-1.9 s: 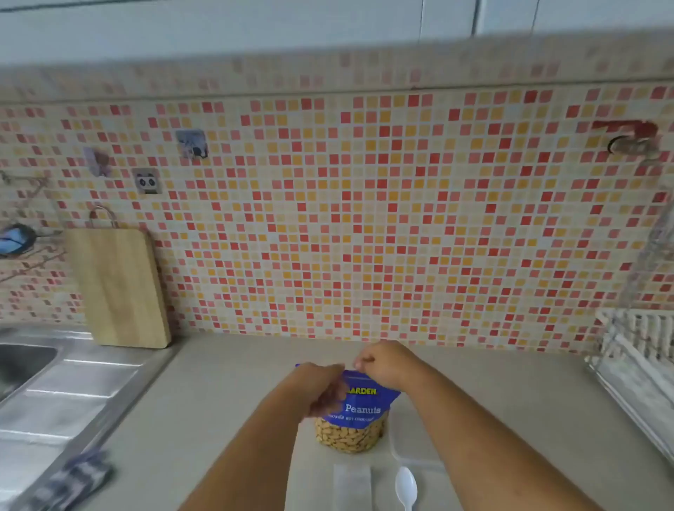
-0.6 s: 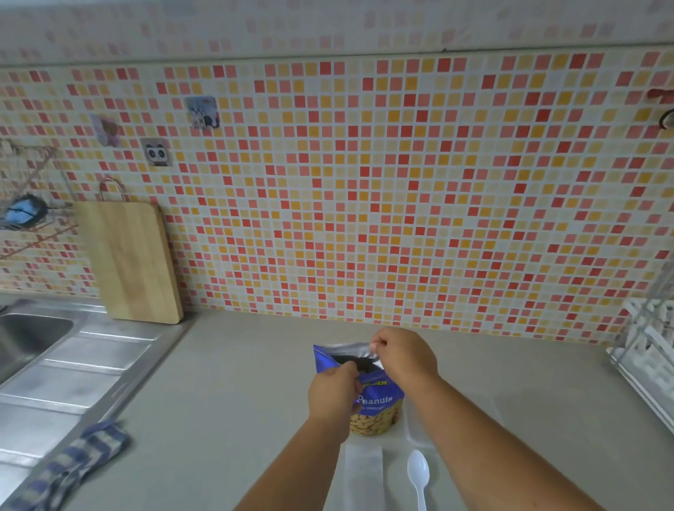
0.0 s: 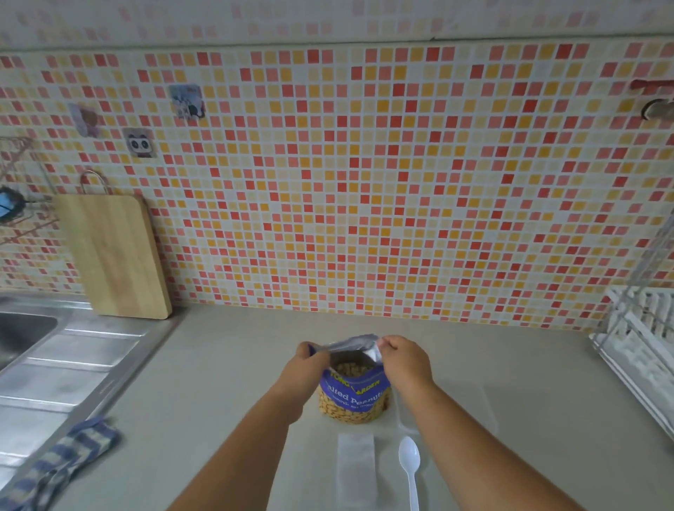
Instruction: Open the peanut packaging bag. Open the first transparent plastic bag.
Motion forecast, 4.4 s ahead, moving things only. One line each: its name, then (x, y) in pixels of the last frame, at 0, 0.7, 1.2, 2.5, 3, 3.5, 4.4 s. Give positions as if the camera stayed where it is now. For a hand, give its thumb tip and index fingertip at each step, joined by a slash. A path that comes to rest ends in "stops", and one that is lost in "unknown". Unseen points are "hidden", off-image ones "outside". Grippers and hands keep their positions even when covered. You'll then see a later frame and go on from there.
white plastic spoon: (412, 476) (412, 476) (412, 476) (412, 476) (412, 476) (412, 476) (408, 503)
small transparent plastic bag: (357, 470) (357, 470) (349, 473) (354, 459) (357, 446) (359, 458) (348, 461)
left hand: (328, 358)/(326, 357) (323, 378)/(312, 348) (329, 448)/(331, 430) (354, 434)/(344, 448) (371, 456)/(356, 415) (379, 467)/(369, 415) (373, 472)/(358, 427)
right hand: (387, 334)/(380, 342) (428, 358)/(428, 361) (351, 454)/(372, 451) (366, 433)/(368, 431) (369, 424)/(369, 422) (364, 426)/(369, 427) (403, 481)/(413, 493)

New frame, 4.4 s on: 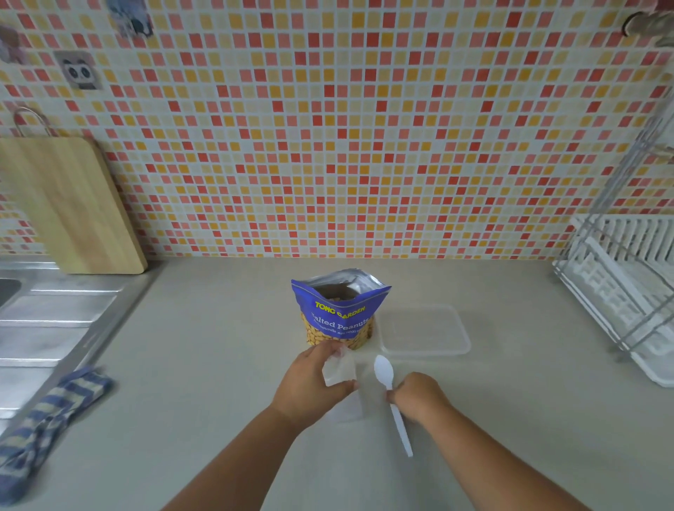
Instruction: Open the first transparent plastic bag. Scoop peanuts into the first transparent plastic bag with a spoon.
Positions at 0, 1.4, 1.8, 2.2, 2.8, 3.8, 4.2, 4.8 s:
white plastic spoon: (394, 404) (346, 295) (360, 288) (381, 262) (367, 263) (362, 281) (360, 288) (380, 263)
small transparent plastic bag: (339, 371) (300, 293) (289, 274) (317, 266) (333, 273) (316, 284) (315, 282) (320, 272)
left hand: (362, 384)/(346, 350) (320, 306)/(318, 281) (311, 283)/(303, 259) (332, 280)/(324, 249) (344, 282)/(332, 257) (331, 286)/(323, 269) (331, 283)/(323, 271) (334, 276)/(325, 253)
right hand: (388, 392)/(397, 402) (357, 290)/(365, 289) (386, 284)/(385, 286) (409, 256)/(402, 255) (386, 254)/(382, 255) (359, 293)/(358, 289) (377, 285)/(377, 286) (404, 255)/(399, 252)

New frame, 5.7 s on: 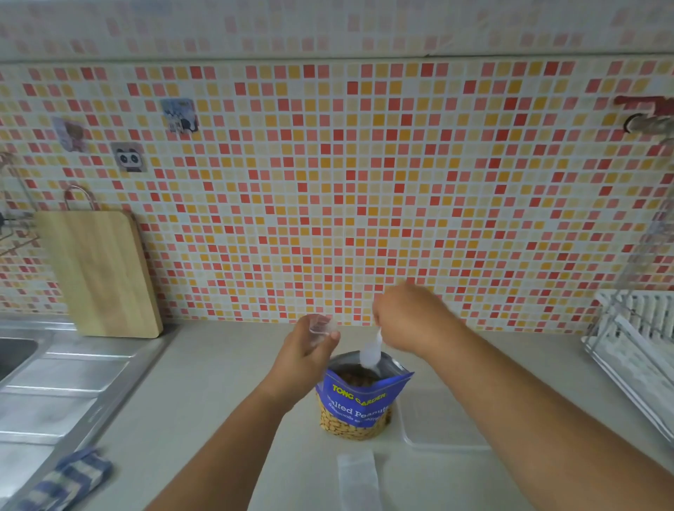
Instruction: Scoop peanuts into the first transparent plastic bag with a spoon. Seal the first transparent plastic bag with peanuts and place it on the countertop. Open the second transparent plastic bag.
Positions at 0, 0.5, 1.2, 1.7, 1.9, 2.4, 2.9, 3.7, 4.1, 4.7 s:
white plastic spoon: (376, 346) (389, 356) (405, 369) (405, 369) (405, 369) (405, 369) (405, 369) (405, 369) (396, 362) hidden
small transparent plastic bag: (320, 332) (337, 376) (400, 501) (379, 495) (387, 491) (378, 488) (389, 493) stops
small transparent plastic bag: hidden hidden hidden (339, 486) (338, 486) (327, 487) (342, 479) (349, 425) (334, 376) (336, 379)
left hand: (336, 327)/(331, 319) (331, 340)/(361, 317) (343, 467)/(341, 467) (328, 479)/(316, 449) (320, 480)/(315, 455) (314, 468)/(316, 461) (348, 468)/(350, 460) (379, 443)/(371, 402) (354, 374)/(345, 355) (355, 383)/(342, 361)
right hand: (391, 319)/(384, 319) (345, 335)/(342, 341) (393, 457)/(392, 472) (389, 453)/(387, 467) (389, 451)/(393, 464) (378, 466)/(386, 451) (359, 450)/(358, 447) (364, 411)/(341, 406) (411, 365)/(404, 359) (382, 380)/(382, 373)

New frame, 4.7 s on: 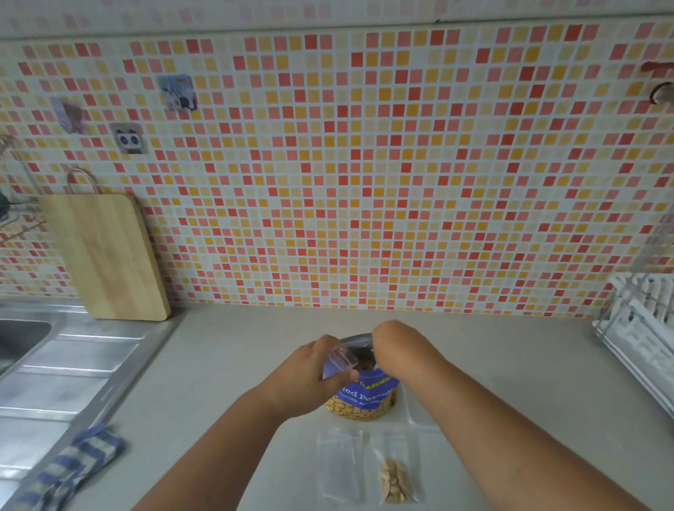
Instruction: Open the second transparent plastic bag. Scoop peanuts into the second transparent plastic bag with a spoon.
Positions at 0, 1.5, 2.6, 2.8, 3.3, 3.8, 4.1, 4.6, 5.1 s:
white plastic spoon: hidden (381, 323) (357, 313) (353, 302) (362, 335) (370, 360) (393, 353) (402, 348) (391, 323)
small transparent plastic bag: (340, 361) (347, 339) (328, 336) (325, 327) (325, 342) (324, 345) (312, 340) (323, 347) (346, 336)
left hand: (359, 365)/(346, 343) (367, 343)/(351, 319) (355, 345)/(341, 319) (346, 328)/(336, 318) (348, 345)/(335, 334) (347, 346)/(335, 336) (341, 338)/(325, 331) (346, 348)/(332, 333) (361, 348)/(347, 323)
right hand: (386, 362)/(386, 355) (397, 303)/(393, 312) (378, 289)/(361, 293) (384, 290)/(365, 289) (384, 354)/(382, 346) (387, 347)/(391, 353) (421, 343)/(420, 355) (439, 344)/(438, 353) (426, 310)/(419, 317)

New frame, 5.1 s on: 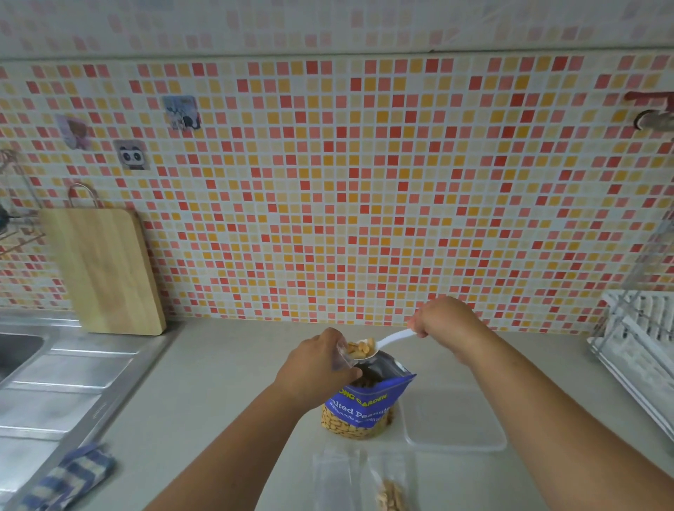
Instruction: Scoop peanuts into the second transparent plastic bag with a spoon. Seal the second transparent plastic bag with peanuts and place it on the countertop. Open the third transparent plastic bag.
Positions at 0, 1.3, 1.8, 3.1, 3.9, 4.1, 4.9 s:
white plastic spoon: (389, 339) (408, 372) stops
small transparent plastic bag: (344, 355) (365, 469) (372, 489) (381, 491) stops
small transparent plastic bag: hidden hidden (337, 481) (328, 468) (337, 420) (340, 406) (343, 415)
left hand: (359, 365)/(344, 340) (323, 397)/(329, 414) (322, 475)/(316, 474) (300, 456)/(301, 412) (331, 412)/(319, 427) (326, 406)/(321, 420) (369, 430)/(360, 385)
right hand: (423, 327)/(417, 334) (363, 441)/(367, 448) (375, 464)/(380, 474) (345, 447)/(347, 451) (348, 402)/(344, 410) (358, 392)/(355, 393) (360, 400)/(333, 390)

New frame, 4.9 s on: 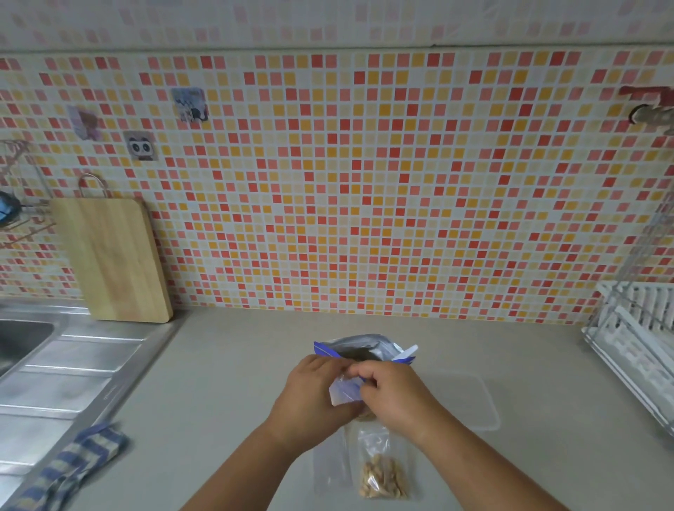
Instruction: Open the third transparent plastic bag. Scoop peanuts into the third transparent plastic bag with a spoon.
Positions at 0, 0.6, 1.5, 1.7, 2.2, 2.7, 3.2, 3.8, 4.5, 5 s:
white plastic spoon: (408, 352) (398, 349) (370, 364) (378, 357) (401, 344) (397, 328) (383, 320) (388, 269) (381, 327) (377, 357)
small transparent plastic bag: (345, 391) (334, 373) (334, 362) (329, 357) (335, 351) (352, 344) (359, 339) (333, 328) (328, 350) (329, 350)
left hand: (370, 403)/(361, 365) (355, 382)/(351, 355) (351, 361)/(344, 346) (347, 352)/(340, 340) (355, 356)/(341, 328) (368, 349)/(352, 325) (376, 342)/(358, 327) (347, 313)/(343, 308) (345, 341)/(340, 333) (344, 339)/(341, 339)
right hand: (362, 378)/(336, 369) (407, 352)/(403, 346) (381, 350)/(385, 353) (398, 345)/(392, 351) (435, 346)/(434, 350) (430, 322)/(428, 328) (401, 312)/(394, 311) (412, 248)/(400, 255) (380, 345)/(378, 347) (396, 351)/(394, 357)

